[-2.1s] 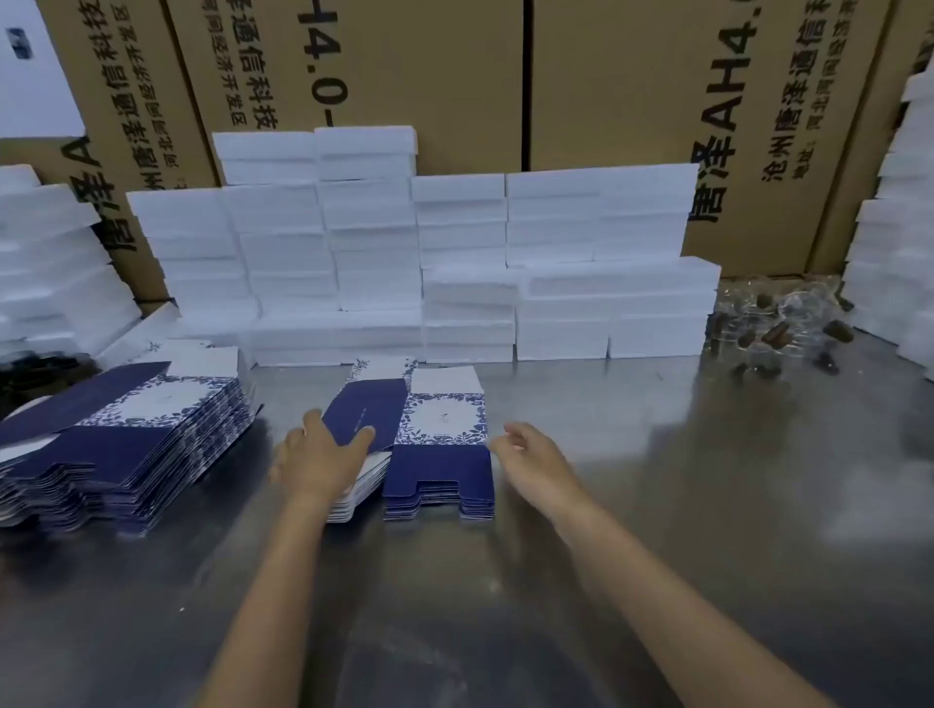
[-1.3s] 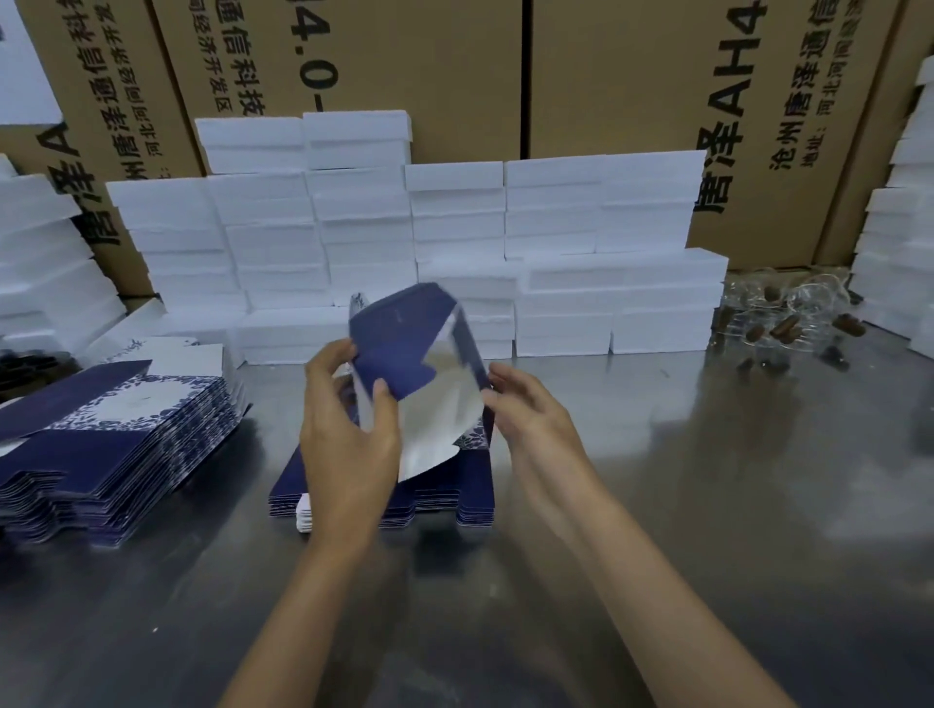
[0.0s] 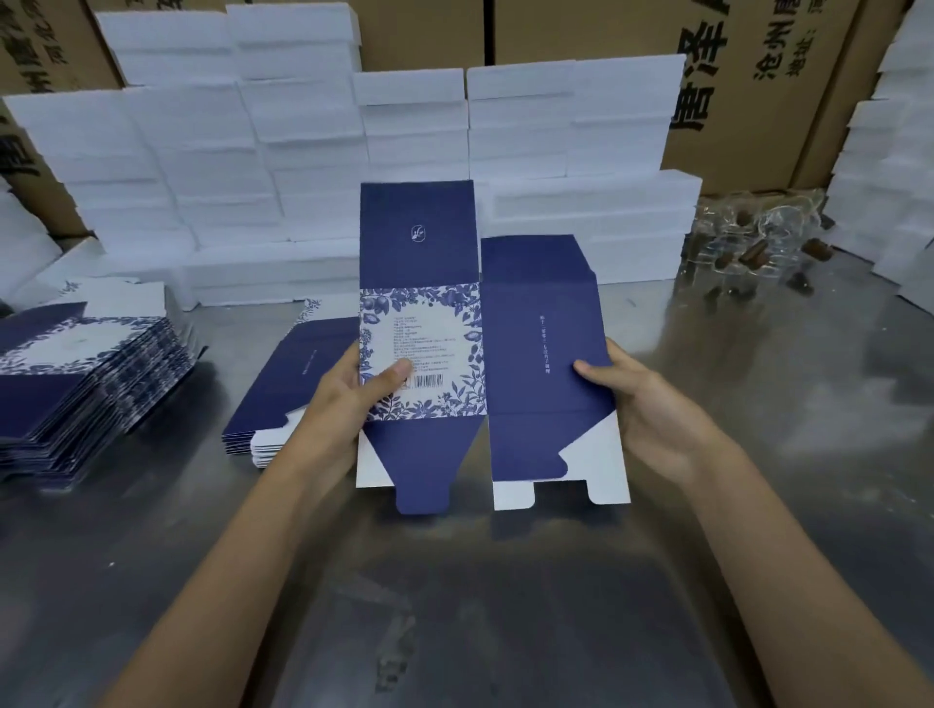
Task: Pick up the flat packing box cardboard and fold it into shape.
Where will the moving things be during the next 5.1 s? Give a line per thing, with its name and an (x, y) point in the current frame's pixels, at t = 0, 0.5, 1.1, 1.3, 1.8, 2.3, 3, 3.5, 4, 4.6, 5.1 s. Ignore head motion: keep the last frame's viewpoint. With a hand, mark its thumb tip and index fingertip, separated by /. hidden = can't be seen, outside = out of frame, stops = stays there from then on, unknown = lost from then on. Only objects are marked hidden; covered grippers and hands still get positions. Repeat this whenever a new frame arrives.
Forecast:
navy floral cardboard box: (483, 353) (474, 381) (474, 357) (491, 338) (584, 353) (542, 351) (506, 357) (492, 358) (473, 361) (500, 361) (496, 363)
left hand: (414, 367)/(412, 336) (382, 339)/(398, 339) (368, 329)/(387, 335) (387, 338)/(407, 345) (560, 424)/(551, 321) (513, 348)/(513, 314) (488, 371)/(498, 332) (466, 374)/(479, 337) (440, 373)/(453, 343) (487, 392)/(493, 329) (490, 358)/(489, 341)
right hand: (571, 362)/(552, 331) (565, 356)/(540, 355) (577, 343)/(548, 349) (587, 334)/(562, 338) (657, 324)/(624, 335) (607, 361)/(570, 345) (538, 401)/(551, 380) (531, 405)/(546, 405) (522, 377)/(561, 400) (534, 343)/(547, 318) (503, 361)/(504, 333)

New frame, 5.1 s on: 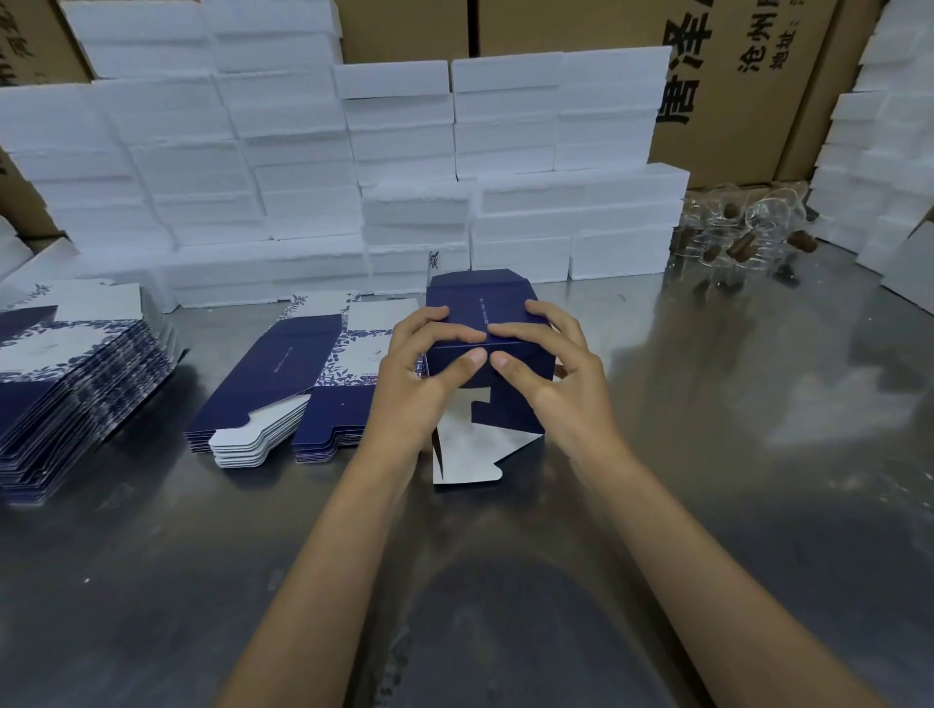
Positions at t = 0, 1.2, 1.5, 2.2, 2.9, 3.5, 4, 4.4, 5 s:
navy floral cardboard box: (487, 361) (488, 338) (496, 327) (499, 352) (504, 359) (508, 360) (509, 358) (510, 355) (505, 347)
left hand: (481, 356)/(479, 338) (422, 370)/(418, 324) (514, 403)/(508, 400) (487, 353)/(488, 321) (497, 356)/(505, 332) (478, 356)/(488, 337) (473, 358)/(480, 340) (523, 419)/(505, 366) (511, 393)/(450, 297)
right hand: (494, 359)/(495, 329) (557, 322)/(541, 325) (556, 331)/(539, 299) (527, 368)/(520, 330) (521, 355)/(521, 335) (531, 352)/(529, 335) (543, 355)/(539, 325) (569, 378)/(550, 303) (515, 396)/(541, 335)

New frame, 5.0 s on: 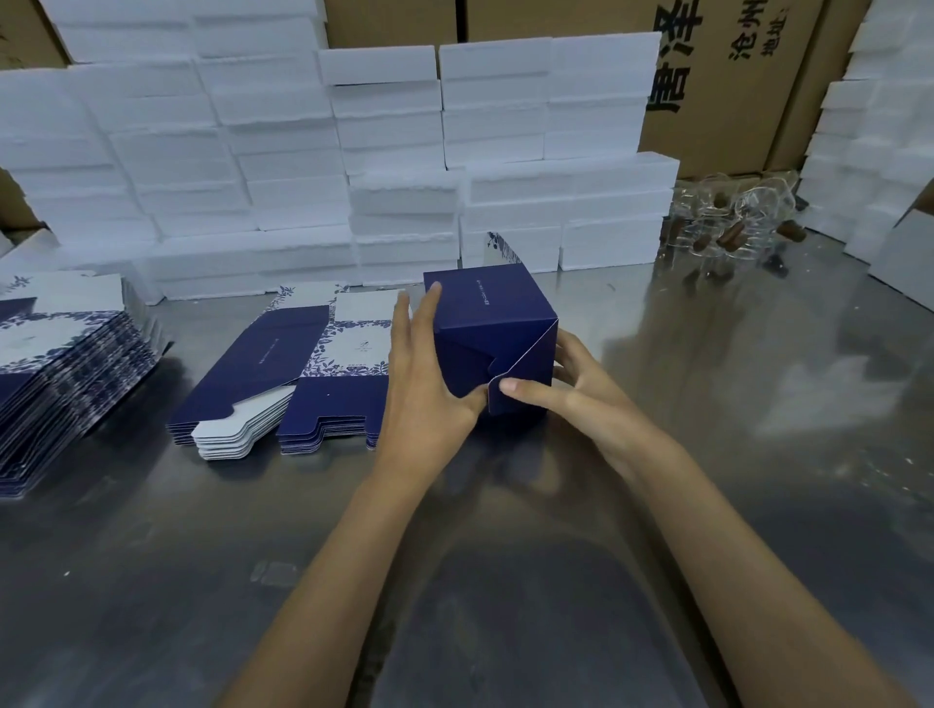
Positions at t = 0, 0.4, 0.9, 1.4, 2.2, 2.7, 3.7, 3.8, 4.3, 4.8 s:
navy floral cardboard box: (490, 336) (517, 340) (507, 333) (517, 354) (520, 360) (522, 358) (517, 365) (515, 367) (518, 375) (524, 375)
left hand: (497, 383)/(434, 286) (504, 406)/(454, 296) (449, 308)/(462, 299) (484, 326)/(450, 277) (465, 308)/(437, 337) (476, 294)/(450, 335) (467, 301)/(458, 293) (463, 298)/(458, 291) (466, 303)/(465, 294) (468, 307)/(466, 298)
right hand: (500, 385)/(528, 324) (521, 352)/(556, 326) (558, 305)/(545, 325) (575, 292)/(567, 294) (527, 332)/(550, 292) (546, 330)/(546, 301) (575, 286)/(532, 306) (562, 305)/(551, 326) (563, 330)/(627, 335) (560, 311)/(621, 313)

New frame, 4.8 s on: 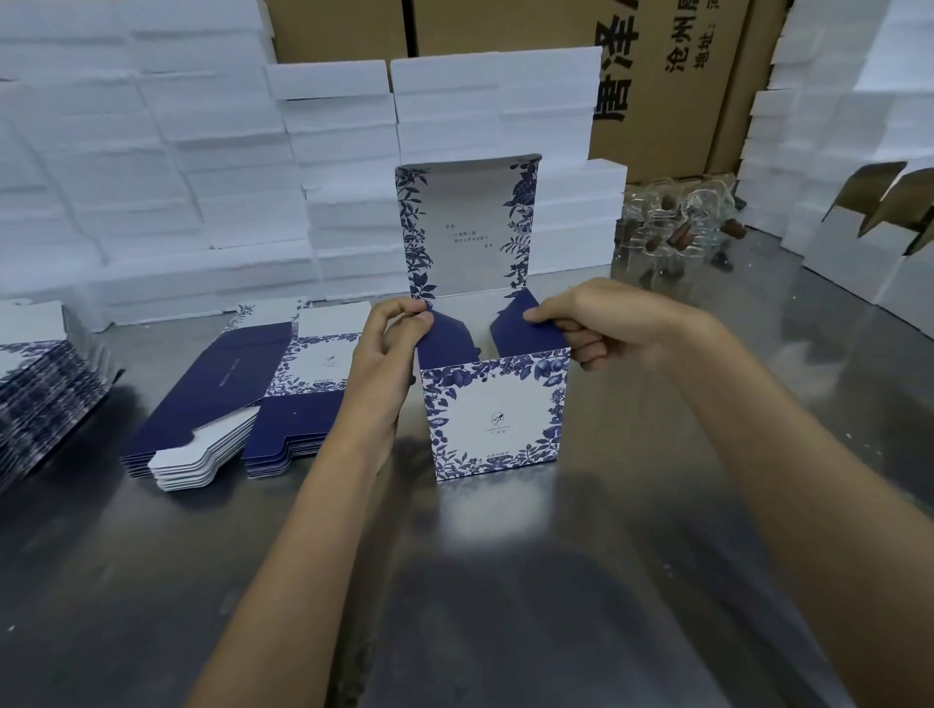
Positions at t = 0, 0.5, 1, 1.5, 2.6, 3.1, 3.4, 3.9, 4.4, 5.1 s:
navy floral cardboard box: (492, 380) (495, 380) (501, 383) (502, 389) (499, 388) (504, 393) (506, 392) (506, 389) (563, 353) (625, 259)
left hand: (432, 316)/(430, 307) (436, 320)/(434, 308) (428, 303)/(433, 282) (469, 295)/(465, 296) (440, 281)/(430, 308) (500, 388)/(494, 357) (498, 382)/(494, 360) (472, 381)/(479, 348) (541, 354)/(554, 312) (608, 250)/(617, 223)
right hand: (523, 315)/(580, 314) (522, 299)/(558, 307) (585, 181)/(539, 236) (478, 299)/(486, 303) (513, 276)/(528, 303) (513, 382)/(505, 351) (503, 381)/(504, 351) (534, 378)/(518, 342) (527, 382)/(550, 316) (592, 266)/(626, 222)

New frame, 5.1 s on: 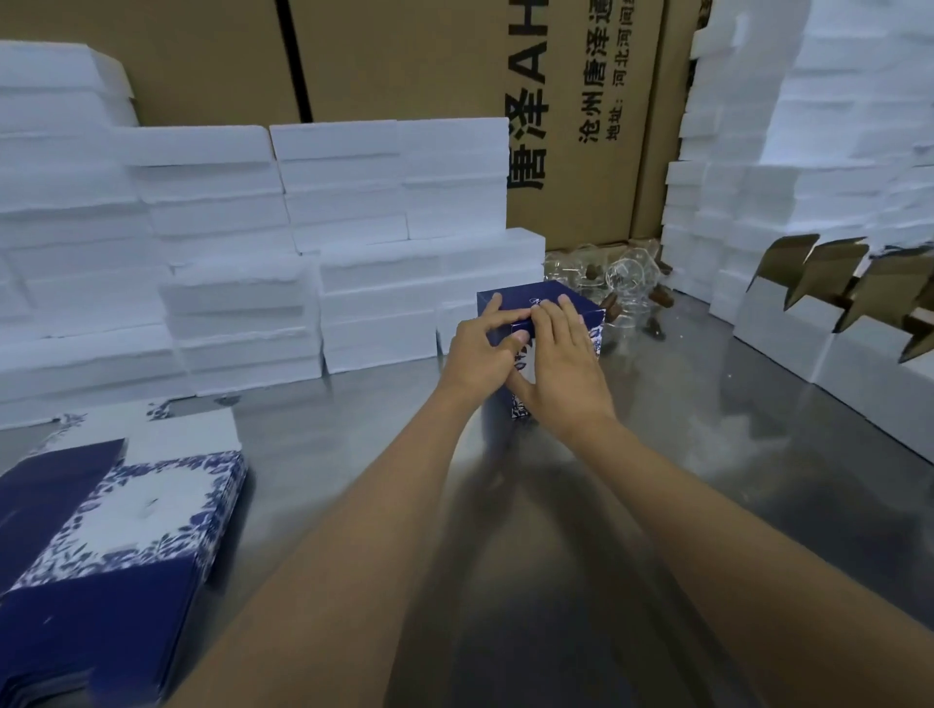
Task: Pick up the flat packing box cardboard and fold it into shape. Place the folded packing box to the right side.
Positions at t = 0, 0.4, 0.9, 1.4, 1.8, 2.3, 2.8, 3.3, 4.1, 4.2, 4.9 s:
navy floral cardboard box: (541, 346) (534, 324) stops
navy floral cardboard box: (73, 533) (73, 533) (73, 533) (73, 533) (73, 533) (97, 440) (310, 403) (314, 392) (335, 484) (334, 493) (347, 536)
left hand: (520, 336)/(530, 306) (507, 313)/(525, 284) (430, 391)/(441, 336) (177, 499)/(195, 465) (141, 541)/(130, 503) outside (213, 521)/(192, 466) (188, 516)/(188, 448) (204, 553)/(207, 498) (213, 540)/(196, 503) (123, 488)/(162, 532)
right hand: (504, 356)/(539, 303) (512, 339)/(533, 282) (421, 411)/(449, 326) (145, 624)/(202, 547) (136, 607)/(185, 550) (158, 508)/(142, 474) (375, 503)/(406, 423) (366, 502)/(354, 475) (422, 512)/(398, 473) (413, 524)/(392, 489) (435, 470)/(408, 486)

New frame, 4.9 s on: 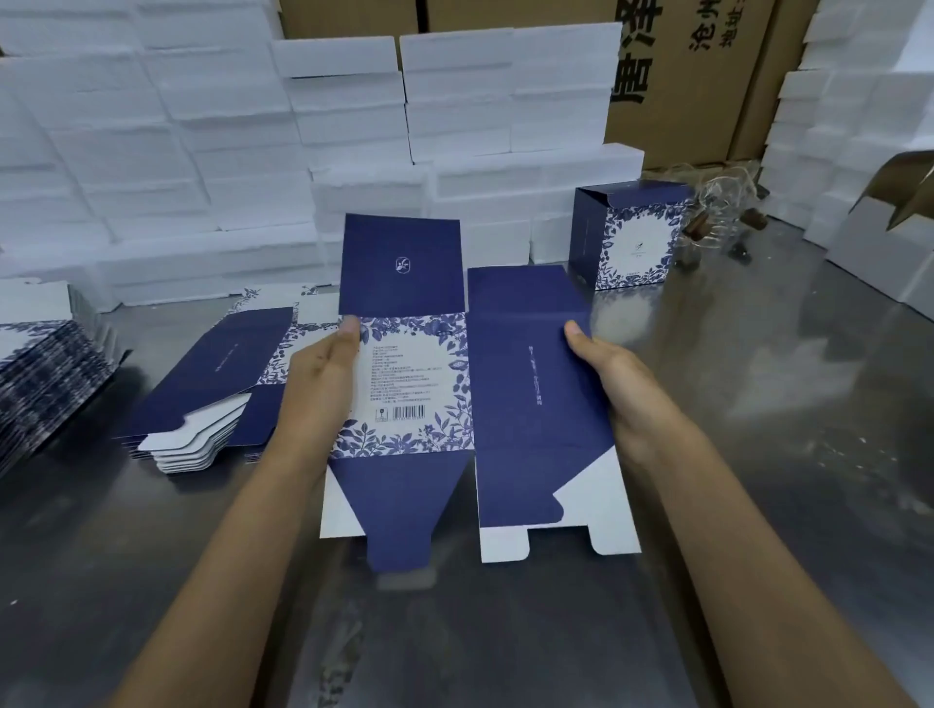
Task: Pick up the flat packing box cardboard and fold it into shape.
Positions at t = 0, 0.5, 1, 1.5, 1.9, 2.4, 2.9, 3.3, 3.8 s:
navy floral cardboard box: (471, 384) (475, 347) (511, 348) (474, 335) (489, 336) (489, 329) stops
left hand: (351, 310)/(369, 347) (356, 319)/(386, 339) (496, 426)/(475, 309) (447, 329)/(445, 303) (466, 343)/(456, 311) (467, 340)/(457, 307) (470, 339)/(464, 308) (463, 343)/(461, 310) (481, 345)/(464, 296)
right hand: (558, 324)/(532, 339) (566, 332)/(545, 350) (596, 305)/(547, 323) (489, 367)/(521, 298) (512, 387)/(538, 365) (520, 398)/(558, 411) (524, 374)/(577, 389) (525, 353)/(578, 377) (562, 301)/(573, 318)

